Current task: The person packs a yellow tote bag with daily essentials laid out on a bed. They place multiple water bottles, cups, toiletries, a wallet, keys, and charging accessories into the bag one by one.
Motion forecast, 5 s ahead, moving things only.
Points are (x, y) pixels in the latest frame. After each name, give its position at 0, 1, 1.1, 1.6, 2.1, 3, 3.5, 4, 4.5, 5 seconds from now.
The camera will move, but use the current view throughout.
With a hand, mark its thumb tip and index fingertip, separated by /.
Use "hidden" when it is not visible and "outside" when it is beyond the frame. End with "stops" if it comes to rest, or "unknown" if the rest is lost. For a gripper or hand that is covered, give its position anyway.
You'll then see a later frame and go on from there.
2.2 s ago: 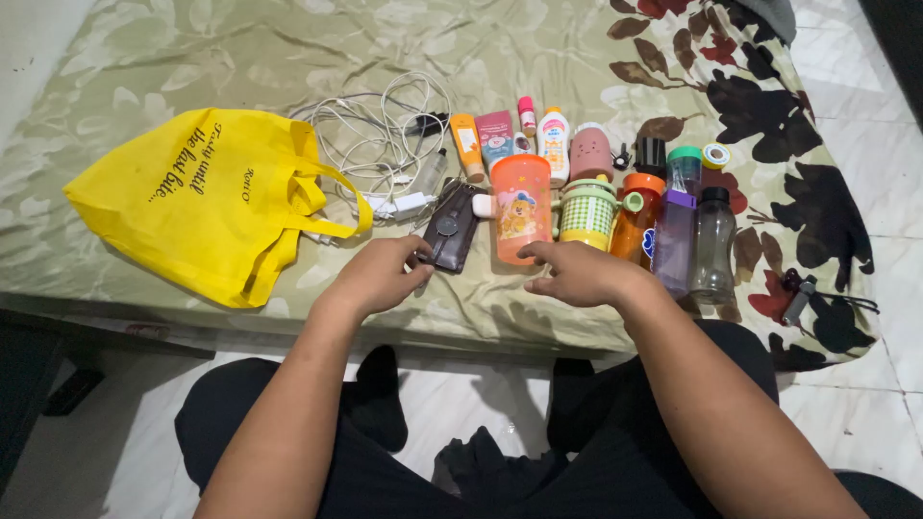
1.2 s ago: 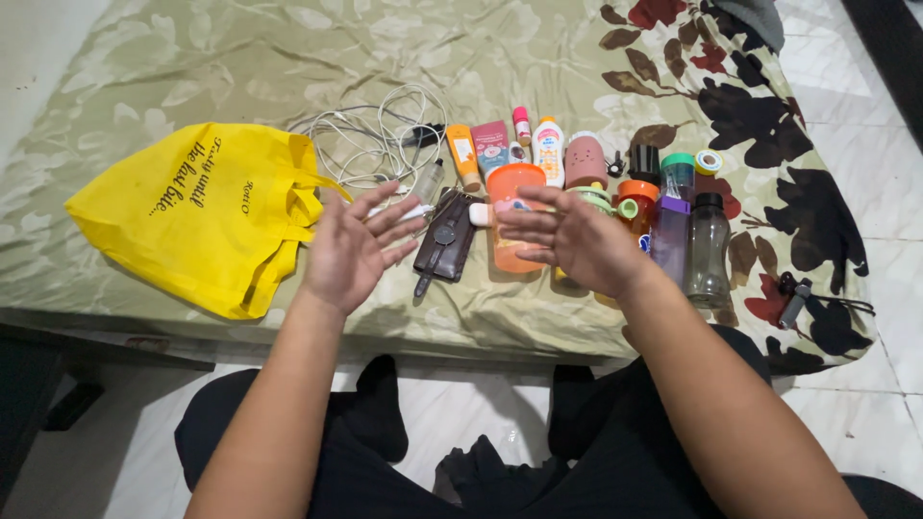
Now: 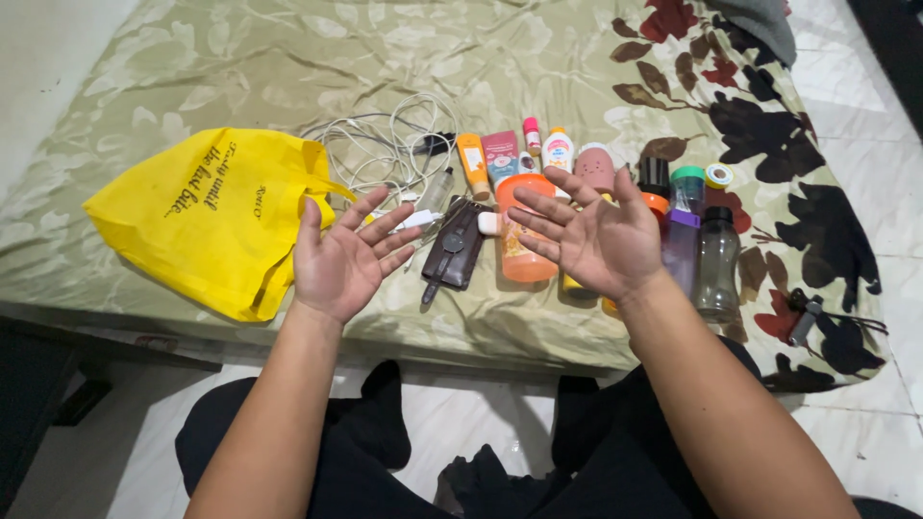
yellow tote bag: (216, 218) (217, 225) (221, 225) (265, 224) (333, 247) (352, 207) (355, 236) (355, 237) (365, 211) (414, 236)
left hand: (305, 198)/(385, 191) (341, 235)/(338, 235) (325, 209)/(325, 212) (326, 187)/(335, 190) (413, 273)/(404, 252) (269, 202)/(280, 199) (432, 287)/(428, 240) (418, 227)/(438, 233) (202, 174)/(237, 146) (369, 267)/(322, 208)
right hand: (626, 165)/(544, 171) (528, 172)/(490, 180) (529, 172)/(491, 180) (465, 208)/(455, 204) (467, 230)/(444, 238) (502, 197)/(482, 200) (489, 196)/(465, 188) (446, 266)/(433, 208) (528, 169)/(512, 169) (618, 165)/(594, 160)

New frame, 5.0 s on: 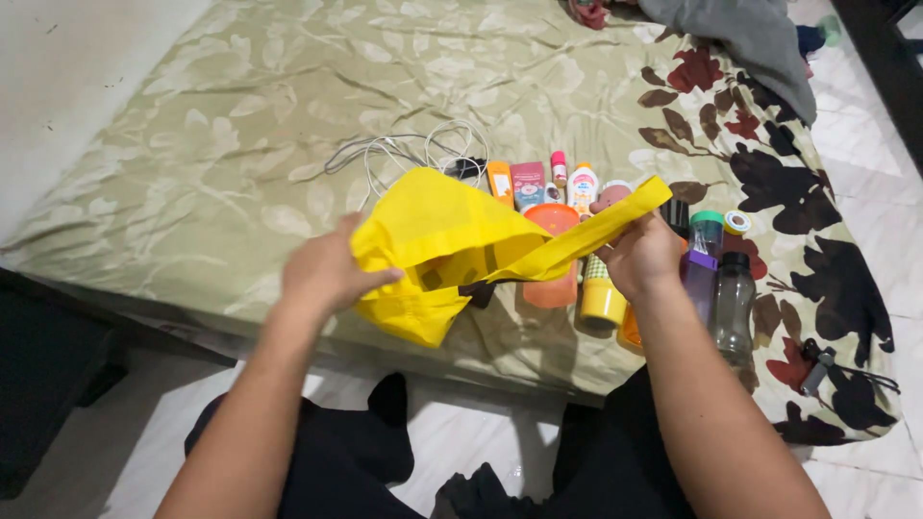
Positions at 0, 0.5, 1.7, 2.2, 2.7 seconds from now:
yellow tote bag: (440, 252) (474, 270) (461, 398) (403, 348) (420, 354)
left hand: (392, 279)/(353, 218) (259, 184)/(289, 156) (195, 319)/(307, 206) (86, 398)/(191, 245) (213, 364)/(261, 234)
right hand: (640, 203)/(617, 196) (693, 202)/(673, 214) (701, 340)/(662, 342) (491, 278)/(451, 225) (450, 401)/(429, 354)

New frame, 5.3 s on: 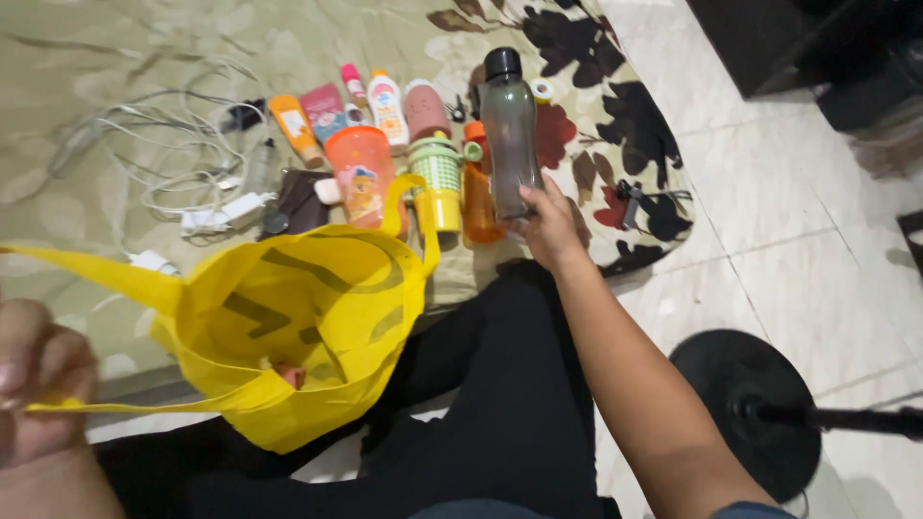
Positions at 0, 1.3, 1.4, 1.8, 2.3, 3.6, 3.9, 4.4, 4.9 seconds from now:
yellow tote bag: (296, 334) (294, 333) (298, 325) (277, 347) (284, 368) (284, 348) (289, 352) stops
gray bottle with black cap: (511, 137) (412, 149) (411, 144) (316, 265) (293, 355) hidden hidden hidden hidden
square purple bottle: (518, 179) (518, 179) (518, 179) (518, 179) (518, 179) (518, 179) (522, 175) (525, 176) (497, 141)
right hand: (527, 191)/(520, 171) (424, 204)/(374, 178) (409, 194)/(364, 170) (340, 302)/(309, 249) (322, 378)/(300, 330) (518, 190)/(539, 170) (507, 217)/(537, 185) (510, 216)/(544, 189) (502, 202)/(511, 167)

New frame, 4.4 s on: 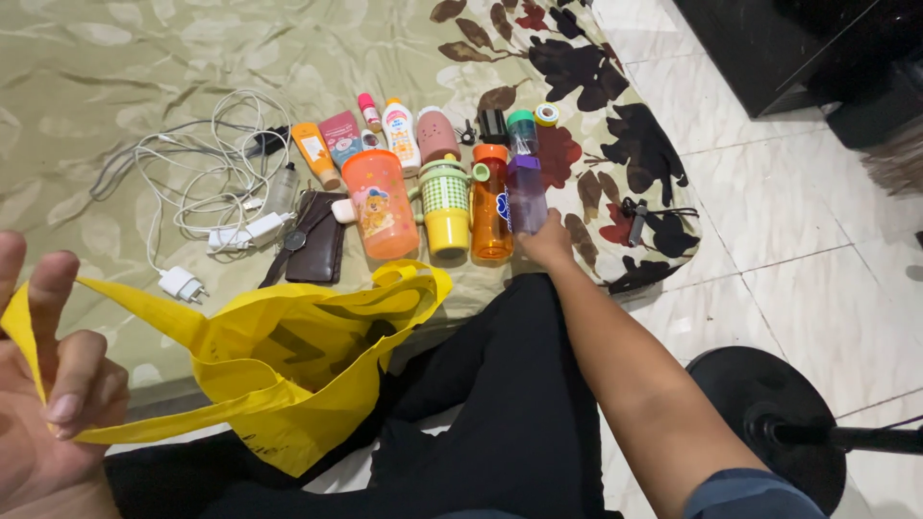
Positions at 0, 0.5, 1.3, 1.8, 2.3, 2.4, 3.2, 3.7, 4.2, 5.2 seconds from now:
yellow tote bag: (306, 363) (304, 364) (271, 378) (235, 393) (234, 406) (240, 405) (272, 385) (309, 373) (280, 361) (252, 367)
gray bottle with black cap: hidden hidden hidden hidden hidden hidden (336, 344) hidden hidden (257, 356)
square purple bottle: (528, 196) (497, 164) (305, 213) (275, 254) (263, 317) (254, 330) (295, 374) (285, 369) (277, 355) hidden
left hand: outside/(12, 245) outside/(5, 249) outside outside outside outside outside outside/(12, 353) outside (38, 417)/outside
right hand: (518, 233)/(552, 207) (509, 221)/(518, 186) (386, 282)/(347, 209) (322, 303)/(304, 253) (284, 362)/(262, 309) (281, 374)/(256, 317) (327, 397)/(296, 358) (359, 351)/(348, 296) (331, 332)/(289, 252) (347, 338)/(331, 330)

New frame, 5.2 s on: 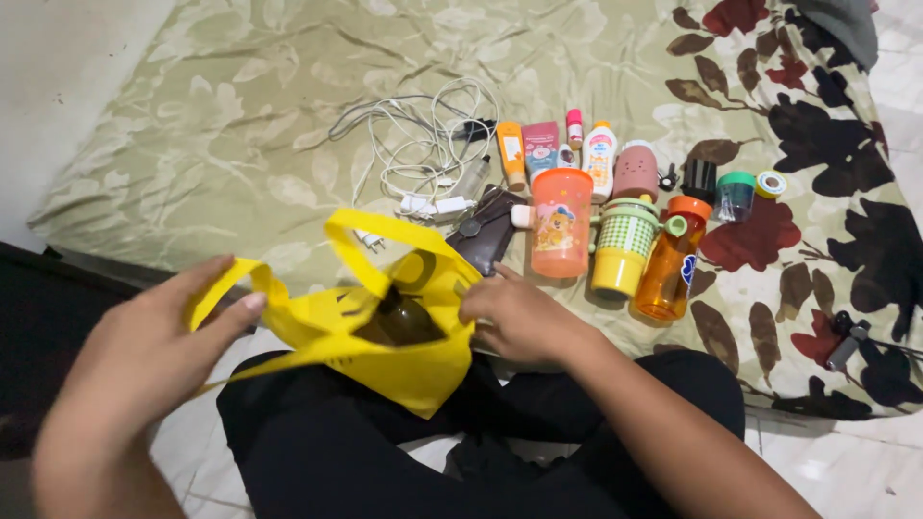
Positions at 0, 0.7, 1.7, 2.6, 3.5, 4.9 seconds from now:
yellow tote bag: (397, 329) (430, 356) (460, 357) (457, 357) (435, 351) (451, 355)
gray bottle with black cap: (401, 320) (437, 352) (460, 369) stops
orange water bottle: (672, 258) (672, 258) (672, 258) (666, 258) (647, 276) (502, 280)
left hand: (250, 305)/(219, 265) (388, 304)/(385, 304) (423, 328)/(435, 287) (388, 317)/(402, 278) (368, 301)/(388, 268) (393, 293)/(417, 262)
right hand: (477, 335)/(466, 323) (532, 367)/(526, 367) (538, 440)/(526, 435) (643, 276)/(684, 275) (632, 358)/(625, 286) (505, 361)/(509, 268)

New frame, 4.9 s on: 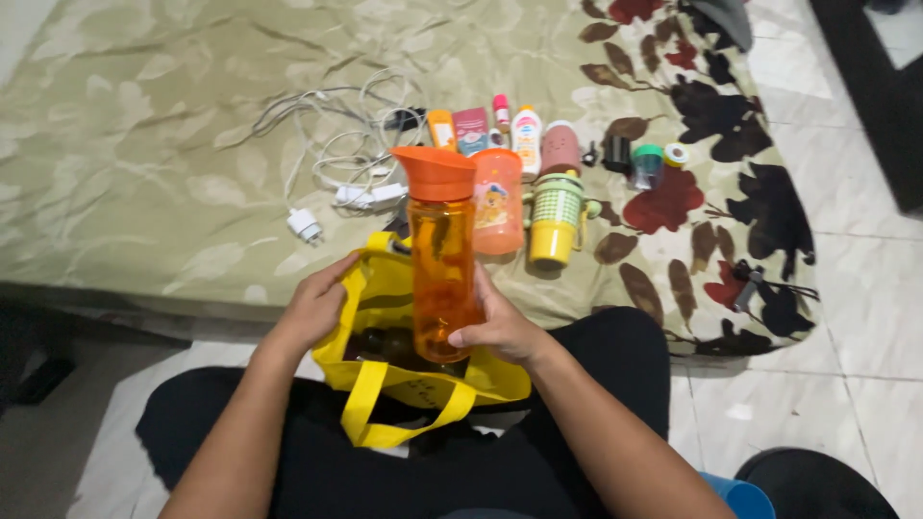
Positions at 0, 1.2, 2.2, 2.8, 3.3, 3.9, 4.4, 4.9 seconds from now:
yellow tote bag: (404, 343) (427, 336) (417, 359) (410, 358) (408, 357) (407, 352) (407, 351) (413, 361)
orange water bottle: (443, 257) (407, 359) (407, 380) stops
green checkered and yellow tumbler: (555, 219) (555, 219) (555, 220) (561, 225) (585, 196) (578, 153) (570, 158) (444, 269)
left hand: (339, 288)/(360, 255) (355, 298)/(373, 258) (338, 309)/(355, 271) (335, 310)/(352, 273) (336, 308)/(352, 272) (336, 302)/(352, 267) (336, 300)/(353, 264) (339, 289)/(357, 254)
right hand: (454, 337)/(451, 249) (410, 383)/(403, 341) (548, 244)/(587, 237) (544, 253)/(557, 255) (555, 246)/(580, 231) (541, 225)/(585, 186) (536, 231)/(577, 192) (470, 336)/(474, 281)

